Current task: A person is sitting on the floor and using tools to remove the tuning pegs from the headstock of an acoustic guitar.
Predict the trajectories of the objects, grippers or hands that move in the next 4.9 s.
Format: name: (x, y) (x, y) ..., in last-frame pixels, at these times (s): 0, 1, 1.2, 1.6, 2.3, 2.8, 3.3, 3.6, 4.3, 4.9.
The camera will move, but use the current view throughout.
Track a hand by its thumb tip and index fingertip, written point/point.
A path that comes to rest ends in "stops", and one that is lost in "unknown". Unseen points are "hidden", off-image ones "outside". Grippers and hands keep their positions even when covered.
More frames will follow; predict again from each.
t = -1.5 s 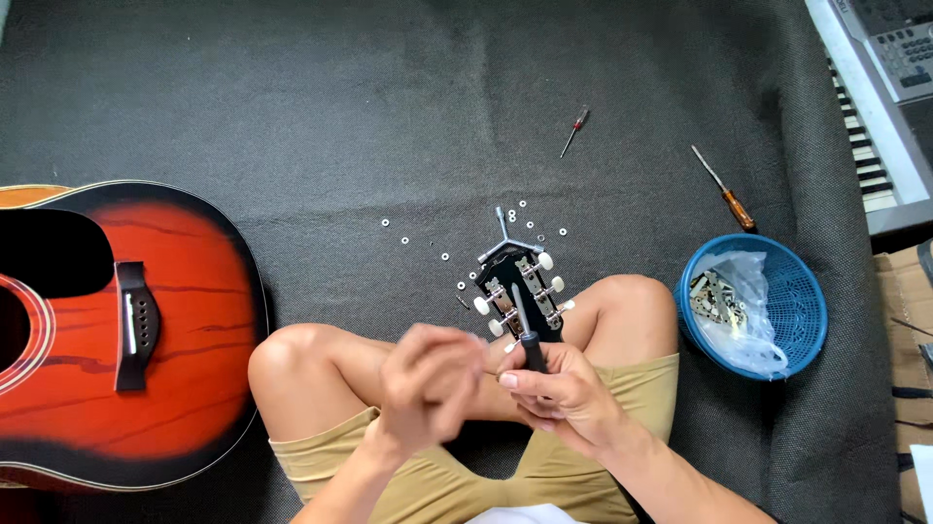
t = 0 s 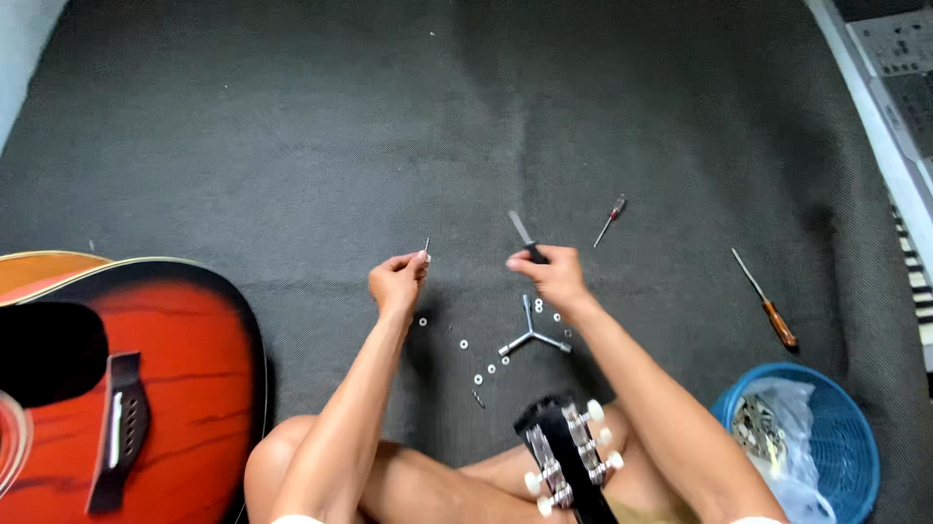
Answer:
black-handled screwdriver: (531, 246) (445, 215) (486, 207) (616, 315) (597, 301) (591, 293) stops
small metal tuner post: (478, 399) (478, 399) (478, 399) (478, 399) (477, 401) (463, 360) (450, 319) hidden hidden hidden
left hand: (428, 254)/(422, 256) (426, 236)/(424, 241) (417, 229)/(420, 244) (460, 270)/(455, 282) (484, 404)/(465, 412) (472, 392)/(455, 401) (455, 326)/(449, 336) (447, 238)/(440, 243) (438, 231)/(428, 233) (446, 222)/(420, 228)
right hand: (509, 260)/(517, 257) (439, 238)/(447, 236) (466, 224)/(483, 235) (603, 317)/(610, 335) (588, 305)/(592, 320) (584, 295)/(589, 312) stops

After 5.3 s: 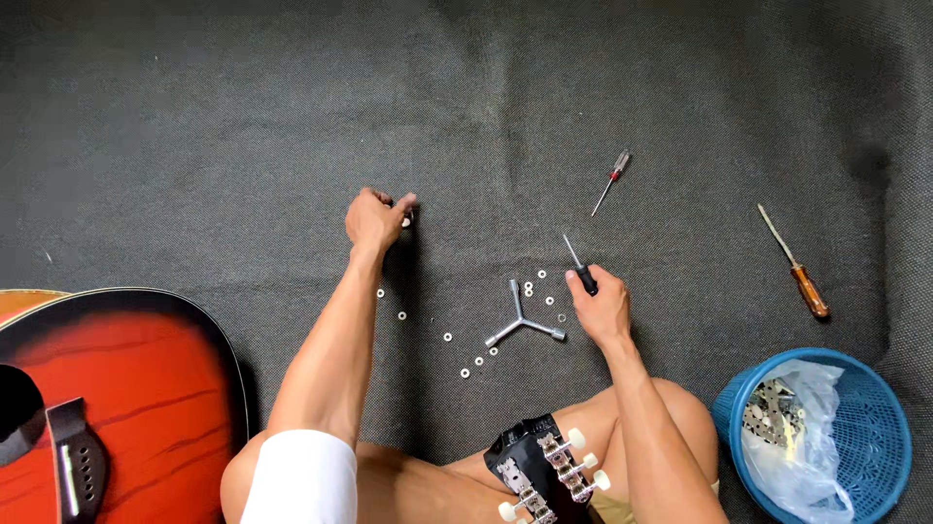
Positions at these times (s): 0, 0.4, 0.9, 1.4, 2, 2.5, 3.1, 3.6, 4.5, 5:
black-handled screwdriver: (580, 268) (579, 255) (653, 361) outside outside outside outside outside outside outside
black guitar neck with headstock: (554, 492) (554, 492) (551, 486) (556, 468) (563, 457) (563, 454) (554, 473) stops
left hand: (411, 203)/(384, 206) (418, 281)/(410, 290) (524, 517)/(513, 501) (526, 513)/(522, 485) (520, 496)/(517, 459) (523, 498)/(518, 457) (524, 519)/(533, 490) (524, 517)/(528, 507) (524, 523)/(529, 505) (525, 515)/(520, 476)
right hand: (574, 272)/(581, 290) (578, 272)/(579, 263) (665, 368)/(665, 356) outside outside outside outside outside outside outside

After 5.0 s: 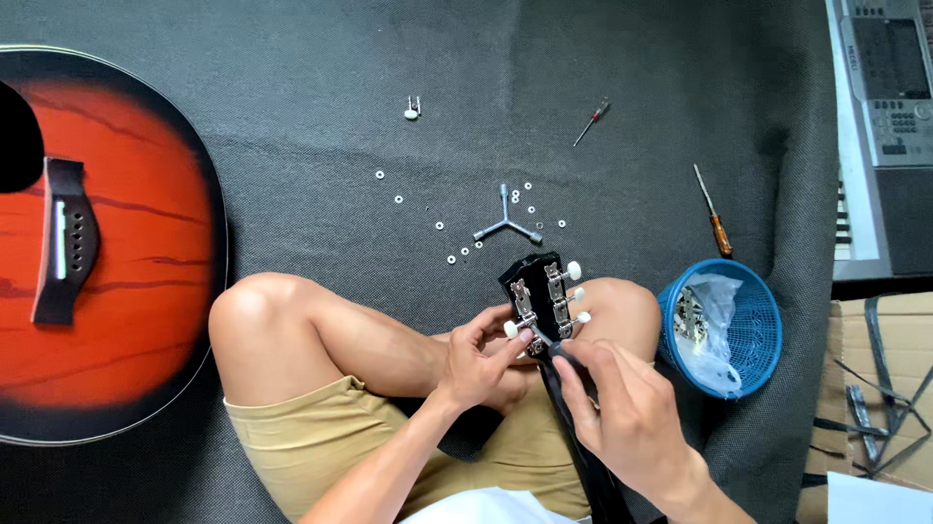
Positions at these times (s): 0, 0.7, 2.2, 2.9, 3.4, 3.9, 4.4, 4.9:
right hand: (559, 364)/(564, 351) (558, 378)/(571, 348) (581, 374)/(579, 341) (582, 373)/(579, 345) (579, 380)/(577, 342) (563, 378)/(582, 342) (584, 367)/(581, 340) (580, 375)/(577, 343)

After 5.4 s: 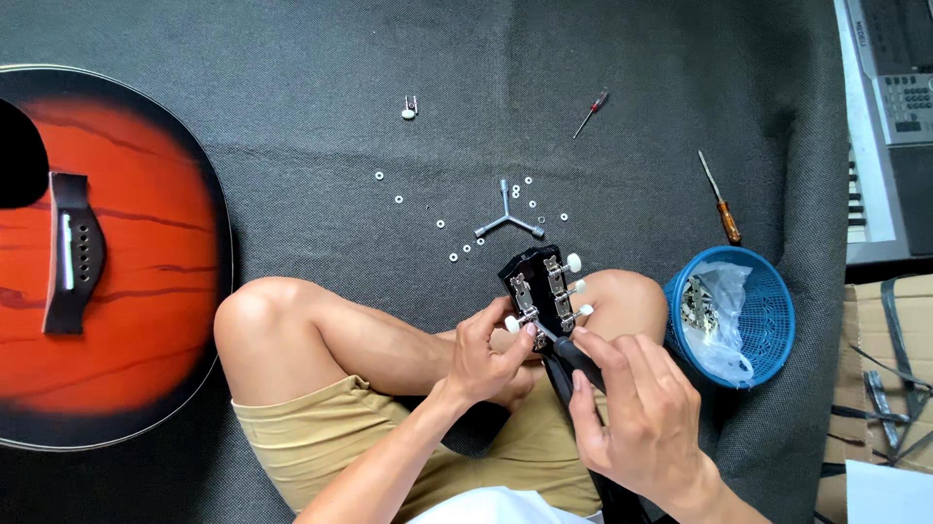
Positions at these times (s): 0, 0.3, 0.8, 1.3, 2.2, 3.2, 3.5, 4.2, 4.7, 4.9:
left hand: (530, 327)/(520, 320) (530, 327)/(520, 318) (530, 327)/(521, 318) (529, 328)/(521, 317) (506, 302)/(525, 303) (518, 307)/(517, 313) (524, 313)/(507, 321) (501, 286)/(504, 297) (506, 296)/(510, 302) (508, 298)/(509, 305)

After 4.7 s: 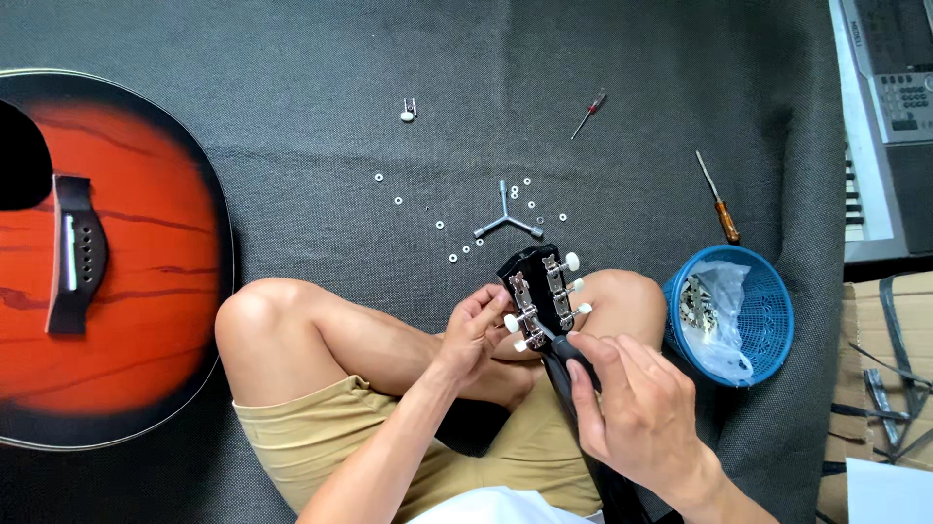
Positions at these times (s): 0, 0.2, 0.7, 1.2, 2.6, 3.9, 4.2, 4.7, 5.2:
left hand: (505, 295)/(509, 301) (507, 297)/(508, 304) (515, 301)/(516, 295) (519, 306)/(525, 303) (532, 338)/(521, 301) (531, 325)/(520, 311) stops
right hand: (573, 361)/(573, 338) (575, 367)/(572, 337) (576, 360)/(575, 345) (577, 360)/(580, 340) (578, 362)/(580, 355) stops

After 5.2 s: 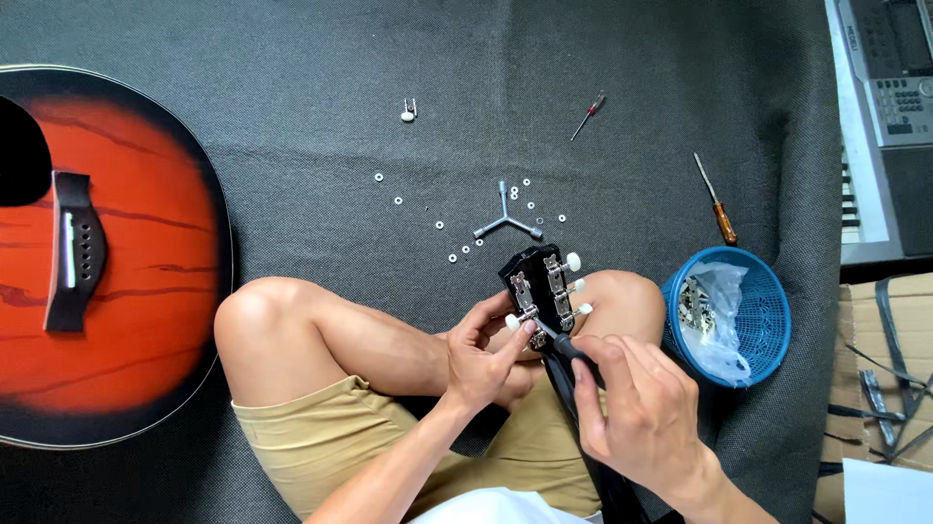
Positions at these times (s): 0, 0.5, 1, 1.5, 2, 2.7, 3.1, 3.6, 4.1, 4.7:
right hand: (581, 357)/(579, 346) (576, 365)/(573, 346) (578, 376)/(586, 340) (571, 371)/(580, 340) (581, 360)/(588, 332) (583, 367)/(580, 331) (581, 360)/(583, 332) (582, 357)/(585, 330) (583, 364)/(586, 331) (580, 360)/(584, 324)

